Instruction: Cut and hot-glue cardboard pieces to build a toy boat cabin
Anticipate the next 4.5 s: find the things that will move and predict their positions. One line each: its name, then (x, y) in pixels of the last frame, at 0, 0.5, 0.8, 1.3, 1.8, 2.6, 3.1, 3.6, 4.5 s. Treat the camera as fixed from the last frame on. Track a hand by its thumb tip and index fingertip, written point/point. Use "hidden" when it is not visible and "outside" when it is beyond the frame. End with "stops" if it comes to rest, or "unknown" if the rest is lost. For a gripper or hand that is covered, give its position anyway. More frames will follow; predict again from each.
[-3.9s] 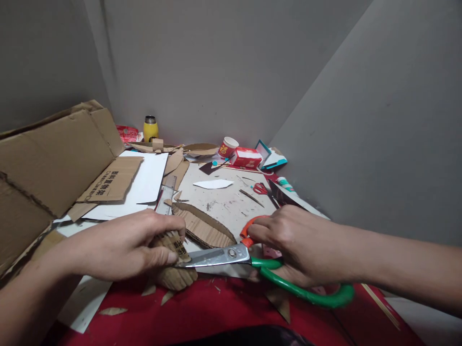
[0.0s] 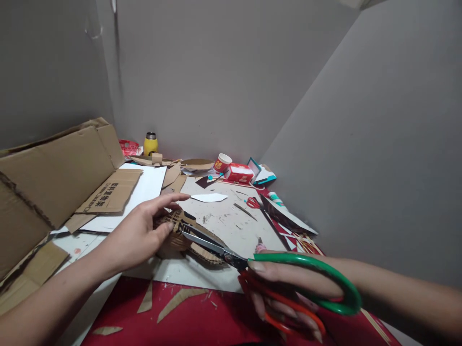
large scissors with green and orange handles: hidden hidden (237, 273) (242, 274) (246, 276) (252, 280) (253, 285) (250, 263) (245, 233)
printed corrugated cardboard piece: (177, 231) (176, 233) (174, 232) (177, 223) (183, 229) (188, 231) (185, 236) (181, 233) (173, 213)
left hand: (173, 221)/(189, 198) (177, 226)/(190, 199) (174, 227)/(186, 199) (179, 235)/(189, 209) (187, 244)/(198, 236) (185, 234)/(189, 237) (184, 238)/(188, 243) (182, 224)/(188, 223) (181, 204)/(181, 198)

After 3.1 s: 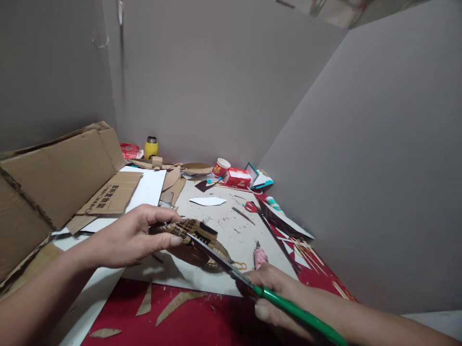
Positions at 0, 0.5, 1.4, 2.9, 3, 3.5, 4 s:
large scissors with green and orange handles: (253, 287) (249, 265) (244, 237) (234, 224) (235, 227) (233, 226) (233, 224)
printed corrugated cardboard piece: (188, 238) (183, 235) (176, 215) (172, 238) (173, 239) (175, 236) (176, 233)
left hand: (186, 240)/(190, 245) (185, 226)/(190, 225) (184, 206)/(183, 201) (178, 210)/(168, 218) (180, 213)/(169, 219) (182, 211)/(178, 212) (179, 205)/(179, 203)

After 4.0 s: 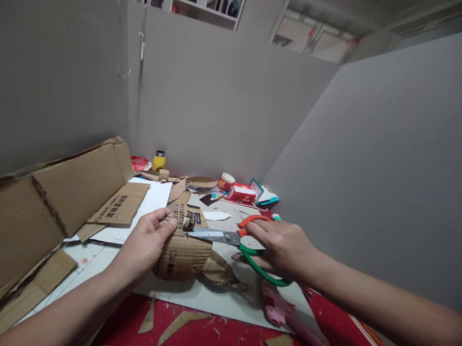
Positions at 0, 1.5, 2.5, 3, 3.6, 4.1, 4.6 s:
large scissors with green and orange handles: (238, 239) (233, 278) (256, 208) (262, 219) (238, 221) (223, 236) (218, 272)
printed corrugated cardboard piece: (183, 244) (184, 243) (214, 245) (201, 239) (212, 241) (204, 247) (200, 254)
left hand: (187, 217)/(186, 216) (185, 217)/(185, 212) (215, 259)/(206, 223) (198, 226)/(191, 211) (204, 248)/(205, 232) (190, 257)/(194, 250) (192, 265)/(196, 265)
right hand: (242, 245)/(247, 236) (243, 279)/(246, 265) (234, 219)/(236, 228) (242, 231)/(247, 235) (237, 232)/(245, 229) (224, 247)/(223, 243) (230, 264)/(229, 267)

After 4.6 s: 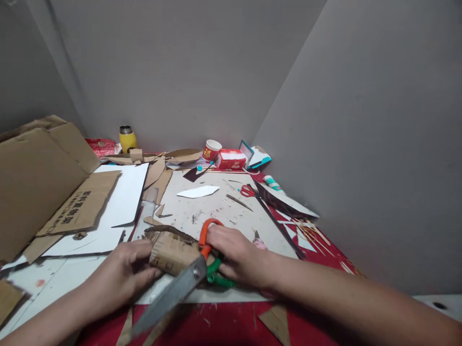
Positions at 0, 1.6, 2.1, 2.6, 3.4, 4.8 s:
large scissors with green and orange handles: (199, 269) (198, 244) (203, 266) (199, 232) (219, 225) hidden
printed corrugated cardboard piece: (175, 253) (183, 255) (179, 270) (185, 252) (184, 246) (186, 239)
left hand: (164, 270)/(168, 271) (162, 264)/(159, 272) (155, 280)/(157, 297) unknown
right hand: (212, 255)/(211, 260) (209, 252)/(215, 251) (218, 264)/(219, 276) (210, 246)/(216, 244) (218, 244)/(230, 237) (215, 249)/(229, 235)

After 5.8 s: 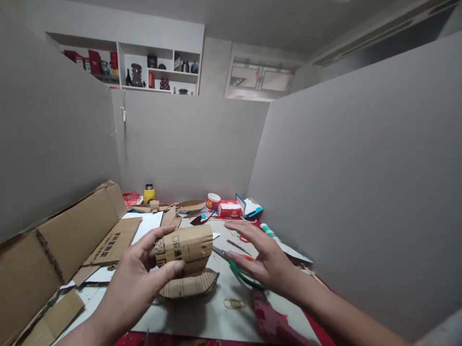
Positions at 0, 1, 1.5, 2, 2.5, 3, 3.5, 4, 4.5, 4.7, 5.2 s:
printed corrugated cardboard piece: (185, 251) (191, 257) (195, 269) (199, 284) (201, 299) (200, 301) (199, 287) (200, 288) (206, 292) (205, 291) (209, 304)
left hand: (181, 257)/(175, 229) (188, 260)/(188, 245) (180, 272)/(188, 252) (187, 281)/(201, 270) (188, 285)/(198, 290) (189, 279)/(194, 285) (187, 262)/(184, 273) (193, 271)/(191, 248) (175, 277)/(198, 263) (178, 292)/(201, 271) (181, 306)/(205, 282)
right hand: (228, 255)/(224, 232) (197, 273)/(190, 247) (199, 281)/(189, 260) (205, 289)/(193, 276) (209, 291)/(202, 297) (206, 277)/(199, 282) (204, 278)/(196, 256) (218, 264)/(201, 252) (222, 269)/(206, 254) (211, 314)/(195, 250) (212, 290)/(197, 273)

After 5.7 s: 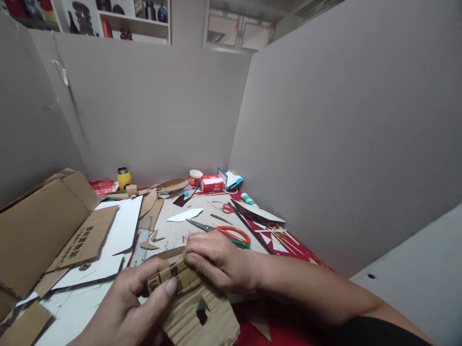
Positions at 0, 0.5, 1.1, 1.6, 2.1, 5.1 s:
large scissors with green and orange handles: (222, 234) (216, 232) (230, 212) (230, 193) (222, 277) (196, 336)
printed corrugated cardboard piece: (193, 300) (156, 234) (147, 214) (151, 213) (147, 215) (151, 253)
left hand: (175, 278)/(181, 290) (134, 237)/(140, 228) (124, 240)/(128, 217) (133, 236)/(137, 216) (123, 240)/(127, 227) (141, 258)/(144, 266)
right hand: (186, 262)/(195, 275) (228, 236)/(229, 233) (233, 223)/(230, 216) (228, 206)/(231, 204) (224, 314)/(228, 300) (293, 285)/(260, 271)

